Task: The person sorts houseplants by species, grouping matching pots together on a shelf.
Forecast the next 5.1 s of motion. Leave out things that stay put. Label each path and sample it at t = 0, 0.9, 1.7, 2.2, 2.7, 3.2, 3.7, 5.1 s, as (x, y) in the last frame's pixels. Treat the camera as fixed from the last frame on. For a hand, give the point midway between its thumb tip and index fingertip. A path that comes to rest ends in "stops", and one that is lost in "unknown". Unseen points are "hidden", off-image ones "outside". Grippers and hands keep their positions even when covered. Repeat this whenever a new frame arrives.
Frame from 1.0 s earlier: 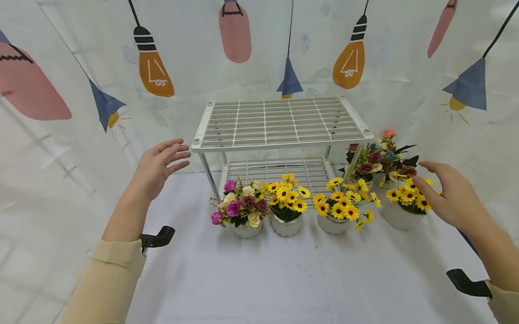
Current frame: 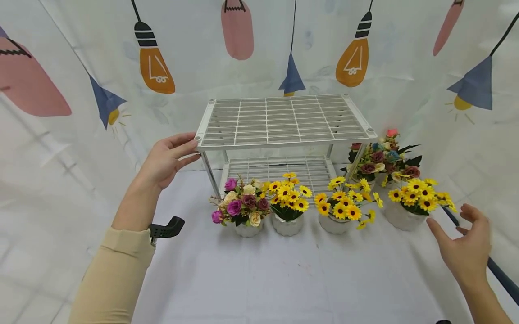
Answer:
yellow sunflowers in white pot: (412, 205) (412, 205) (414, 203) (418, 202) (431, 189) (436, 160) (425, 120) (275, 59)
right hand: (446, 215) (421, 215) (407, 214) (415, 214) (425, 203) (424, 175) (408, 137) (269, 82)

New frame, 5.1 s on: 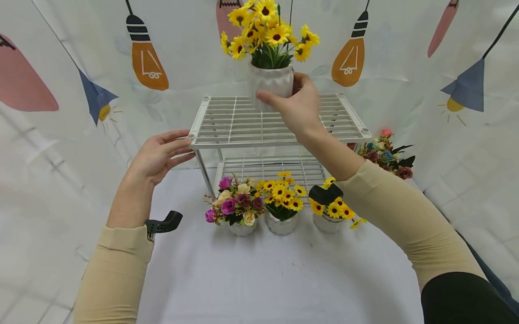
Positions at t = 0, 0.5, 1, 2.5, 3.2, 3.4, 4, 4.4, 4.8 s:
yellow sunflowers in white pot: (270, 56) (240, 61) (227, 72) (226, 80) stops
right hand: (264, 80) (235, 80) (221, 91) (233, 98) (271, 120) (294, 131) (358, 144) (394, 154) (421, 176)

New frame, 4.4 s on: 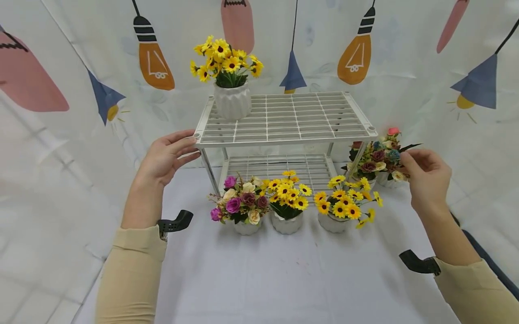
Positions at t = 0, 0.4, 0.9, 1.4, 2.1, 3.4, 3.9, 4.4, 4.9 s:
blue, pink and cream roses in white pot: (392, 160) (392, 160) (392, 160) (392, 160) (395, 160) (425, 140) (442, 113) (442, 75) (384, 65)
right hand: (401, 153) (429, 175) (407, 183) (395, 178) (388, 174) (416, 158) (432, 134) (421, 101) (371, 88)

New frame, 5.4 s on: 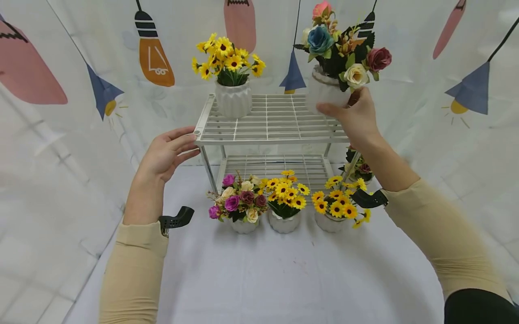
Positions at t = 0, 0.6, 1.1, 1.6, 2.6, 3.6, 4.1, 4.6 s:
blue, pink and cream roses in white pot: (337, 65) (296, 69) (280, 73) stops
right hand: (325, 92) (285, 96) (271, 97) (268, 93) (319, 112) (385, 169) (370, 180) (365, 182)

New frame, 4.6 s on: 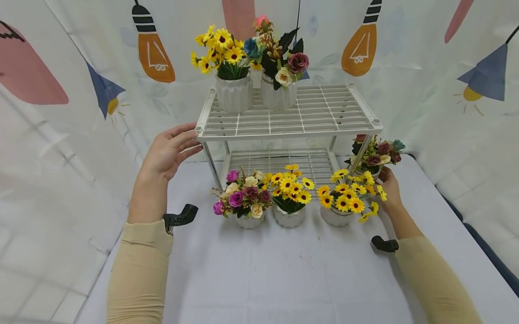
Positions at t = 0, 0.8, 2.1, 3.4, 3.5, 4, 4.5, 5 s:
burgundy roses in white pot: (372, 158) (372, 158) (412, 119) (376, 56) (368, 57) (345, 57) (334, 59) (332, 60)
right hand: (372, 175) (368, 175) (402, 138) (359, 83) (354, 82) (332, 77) (327, 77) (327, 77)

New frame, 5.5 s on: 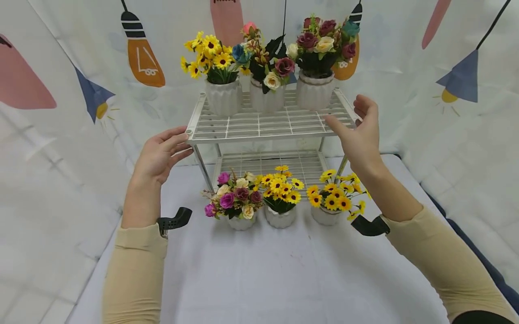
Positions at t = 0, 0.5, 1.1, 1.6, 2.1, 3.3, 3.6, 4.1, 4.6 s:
yellow sunflowers in white pot: (331, 199) (331, 199) (331, 199) (331, 199) (332, 198) (327, 187) (321, 179) (317, 167) (317, 166)
right hand: (337, 103) (359, 142) (376, 199) (350, 215) (328, 208) (318, 195) (308, 185) (306, 174) (308, 172)

